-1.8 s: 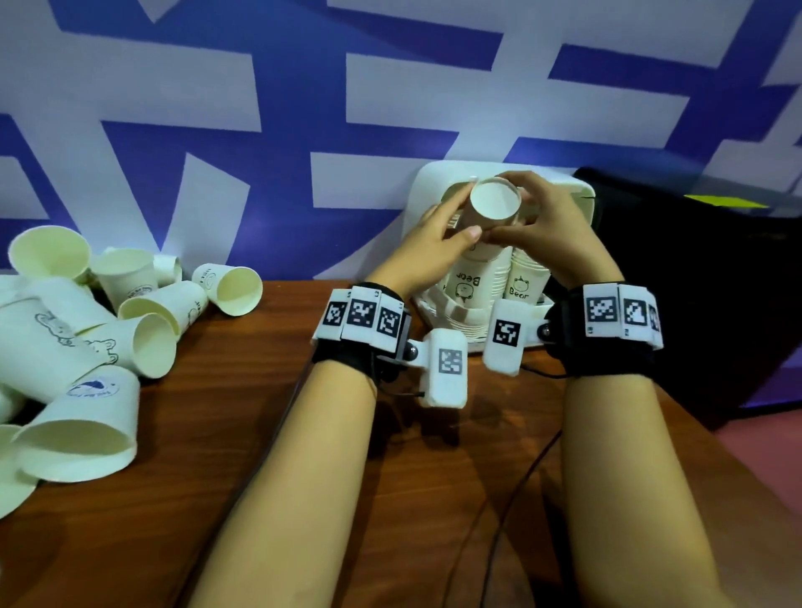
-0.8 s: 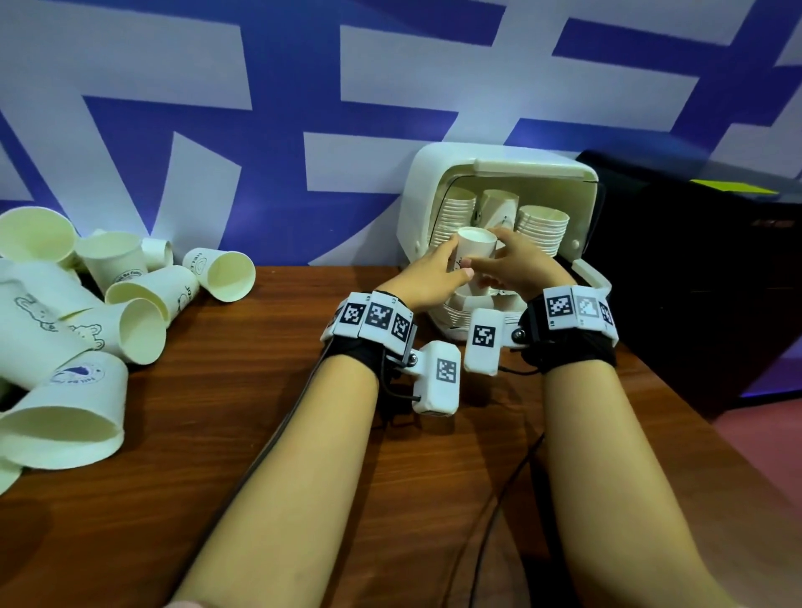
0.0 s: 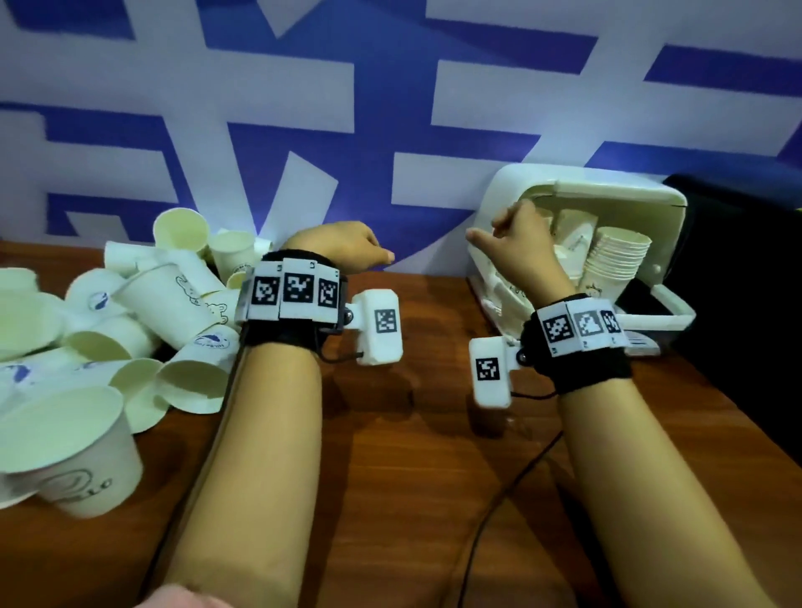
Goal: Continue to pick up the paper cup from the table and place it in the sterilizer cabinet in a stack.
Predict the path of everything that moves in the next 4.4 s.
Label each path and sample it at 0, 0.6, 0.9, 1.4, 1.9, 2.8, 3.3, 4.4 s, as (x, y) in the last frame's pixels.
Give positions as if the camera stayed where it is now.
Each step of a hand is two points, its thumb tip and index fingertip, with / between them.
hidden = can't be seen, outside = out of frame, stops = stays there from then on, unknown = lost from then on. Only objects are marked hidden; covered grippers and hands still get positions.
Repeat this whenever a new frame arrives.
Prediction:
white paper cup with Bear print: hidden hidden hidden hidden (475, 239) (567, 239) (569, 240) (552, 271)
white paper cup with bunny print: (223, 308) (277, 302) (304, 299) (351, 294) (404, 277) stops
left hand: (391, 253)/(376, 260) (293, 281)/(263, 272) (302, 279)/(284, 273) (344, 263)/(328, 258) (471, 239)/(471, 200) (543, 262)/(558, 231) (553, 263)/(560, 217) (535, 287)/(535, 237)
right hand: (466, 230)/(496, 220) (313, 258)/(316, 275) (313, 276)/(310, 294) (341, 266)/(352, 290) (469, 271)/(483, 215) (543, 272)/(555, 208) (550, 268)/(560, 217) (530, 283)/(547, 243)

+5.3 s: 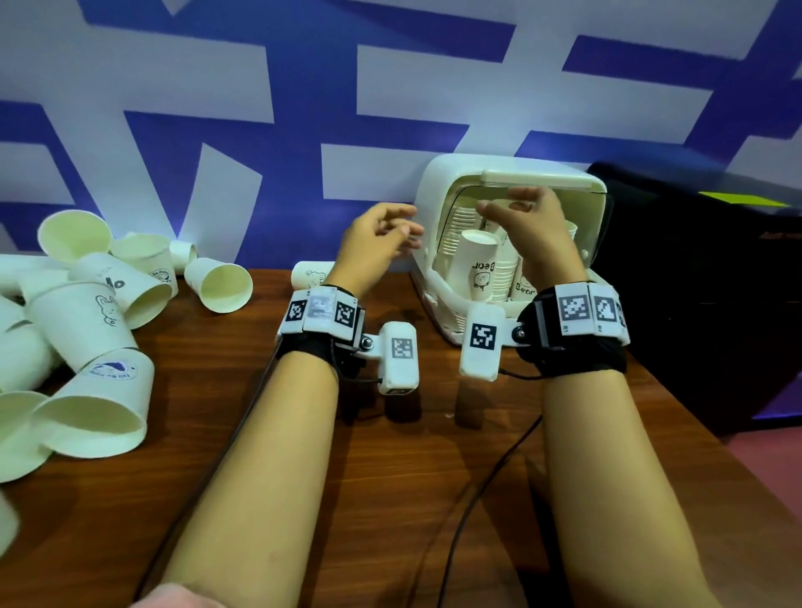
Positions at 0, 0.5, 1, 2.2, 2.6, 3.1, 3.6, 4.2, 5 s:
white paper cup with bunny print: (312, 275) (312, 275) (319, 274) (379, 226) (477, 162) (491, 193) (484, 230) (476, 254) (474, 261)
left hand: (400, 227)/(411, 212) (297, 261)/(287, 254) (310, 265)/(300, 270) (384, 228)/(384, 221) (468, 192)/(460, 133) (473, 235)/(472, 162) (466, 263)/(474, 199) (456, 288)/(464, 227) (339, 224)/(359, 222)
right hand: (473, 202)/(506, 192) (420, 204)/(433, 202) (345, 212)/(353, 221) (381, 266)/(377, 238) (443, 206)/(488, 150) (476, 231)/(516, 178) (463, 259)/(503, 222) (456, 281)/(506, 239) (385, 224)/(402, 209)

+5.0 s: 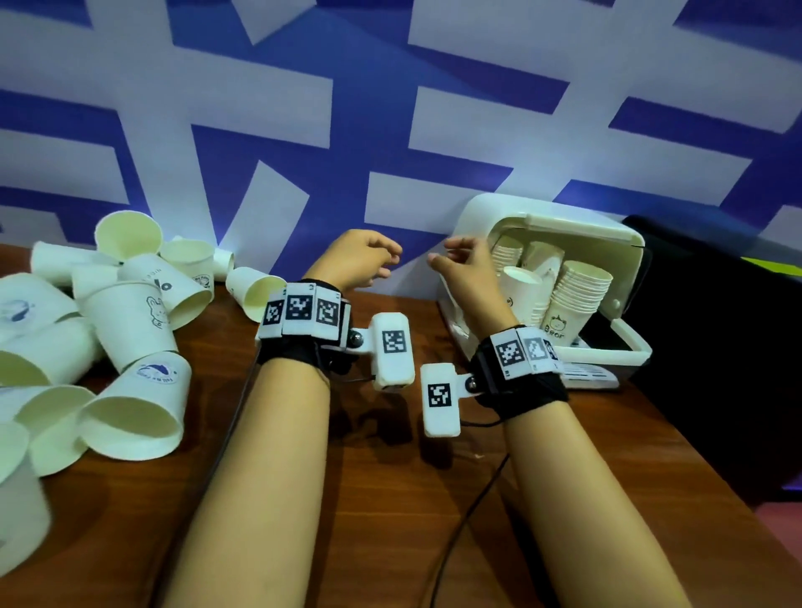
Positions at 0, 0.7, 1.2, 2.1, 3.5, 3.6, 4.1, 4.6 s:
white paper cup with small drawing: (254, 292) (294, 295) (324, 297) (537, 234) (527, 300) (524, 303) (532, 312) (532, 312)
white paper cup with blue whale logo: (138, 406) (138, 406) (138, 406) (138, 406) (138, 406) (138, 406) (138, 406) (173, 407)
left hand: (385, 251)/(405, 251) (276, 274)/(256, 267) (314, 285)/(306, 287) (505, 274)/(529, 214) (503, 306)/(510, 252) (501, 298)/(510, 261) (454, 280)/(469, 274) (302, 262)/(322, 258)
right hand: (429, 255)/(447, 243) (291, 267)/(292, 270) (321, 285)/(335, 308) (528, 267)/(550, 213) (508, 282)/(543, 254) (517, 268)/(549, 244) (516, 241)/(530, 226) (318, 280)/(319, 284)

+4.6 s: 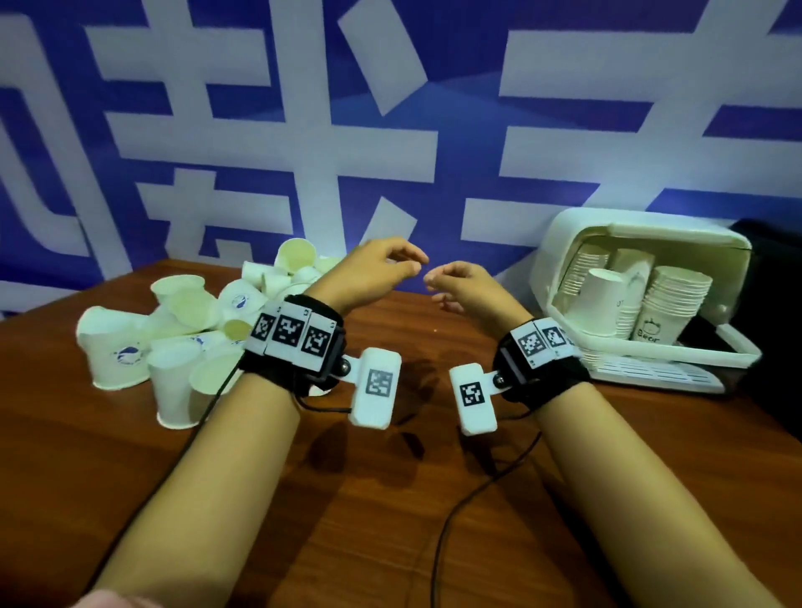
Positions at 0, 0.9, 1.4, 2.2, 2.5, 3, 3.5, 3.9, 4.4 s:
white paper cup with blue whale logo: (329, 363) (367, 368) (509, 304) (627, 246) (613, 259) (606, 288) (600, 292) (601, 300) (601, 300)
left hand: (418, 261)/(431, 259) (374, 341)/(360, 348) (508, 299)/(498, 276) (613, 269)/(617, 217) (604, 282)/(609, 243) (600, 306)/(599, 265) (582, 292)/(591, 260) (565, 258)/(583, 256) (535, 263)/(547, 269)
right hand: (427, 278)/(427, 281) (369, 355)/(379, 363) (488, 311)/(503, 307) (608, 270)/(640, 231) (597, 281)/(625, 246) (586, 299)/(607, 281) (585, 285)/(619, 270) (608, 242)/(629, 243) (548, 252)/(556, 257)

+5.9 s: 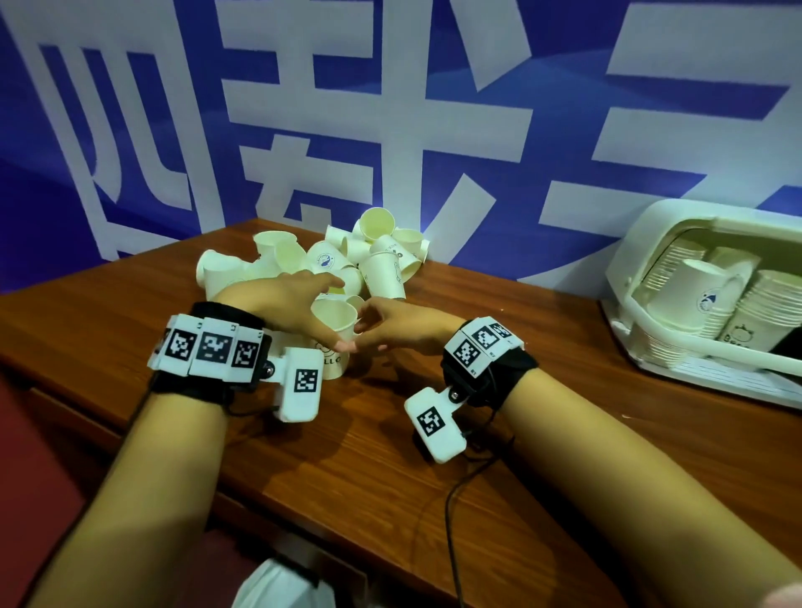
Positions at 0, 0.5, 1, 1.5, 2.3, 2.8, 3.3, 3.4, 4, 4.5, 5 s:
white HELLO smiley paper cup: (333, 332) (346, 329) (501, 250) (681, 229) (737, 237) (700, 279) (699, 278) (699, 279) (685, 272) (690, 274) (708, 286)
left hand: (347, 351)/(343, 283) (357, 338)/(352, 290) (515, 241)/(483, 220) (691, 245)/(660, 214) (723, 253)/(707, 225) (701, 282)/(677, 276) (697, 279)/(668, 276) (696, 278)/(669, 276) (682, 275)/(655, 285) (675, 270)/(654, 279) (677, 268)/(669, 279)
right hand: (346, 348)/(350, 328) (349, 362)/(346, 338) (517, 253)/(503, 264) (697, 221)/(697, 219) (716, 250)/(762, 217) (697, 277)/(716, 260) (702, 277)/(695, 272) (702, 275)/(695, 271) (684, 287)/(706, 271) (679, 286)/(709, 268) (681, 277)/(721, 264)

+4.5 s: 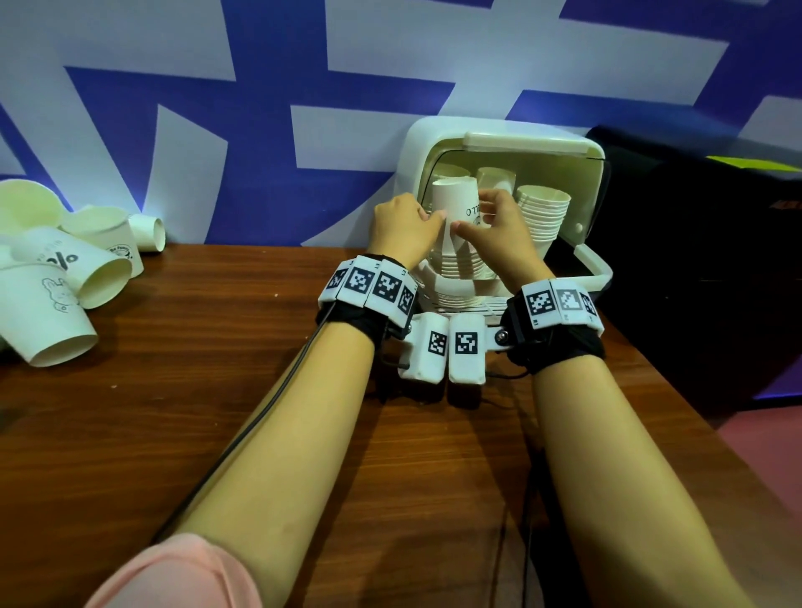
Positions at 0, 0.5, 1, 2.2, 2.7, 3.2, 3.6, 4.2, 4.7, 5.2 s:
white HELLO smiley paper cup: (455, 208) (473, 219) (466, 229) (466, 229) (466, 229) (466, 229) (466, 229) hidden hidden hidden
white paper cup with rabbit drawing: (41, 315) (41, 315) (41, 315) hidden (133, 254) (366, 166) (498, 141) (496, 177) (465, 202) (454, 201)
left hand: (441, 205)/(425, 219) (441, 203)/(435, 219) (429, 191)/(424, 205) (39, 258)/outside (93, 244)/(77, 261) (343, 176)/(321, 131) (477, 172)/(468, 112) (485, 200)/(469, 156) (471, 221)/(446, 205) (454, 223)/(435, 216)
right hand: (450, 222)/(475, 194) (447, 213)/(484, 188) (430, 190)/(462, 154) (45, 339)/(71, 350) (111, 296)/(122, 300) (364, 170)/(397, 147) (488, 139)/(531, 109) (485, 165)/(530, 141) (475, 212)/(493, 190) (455, 228)/(469, 189)

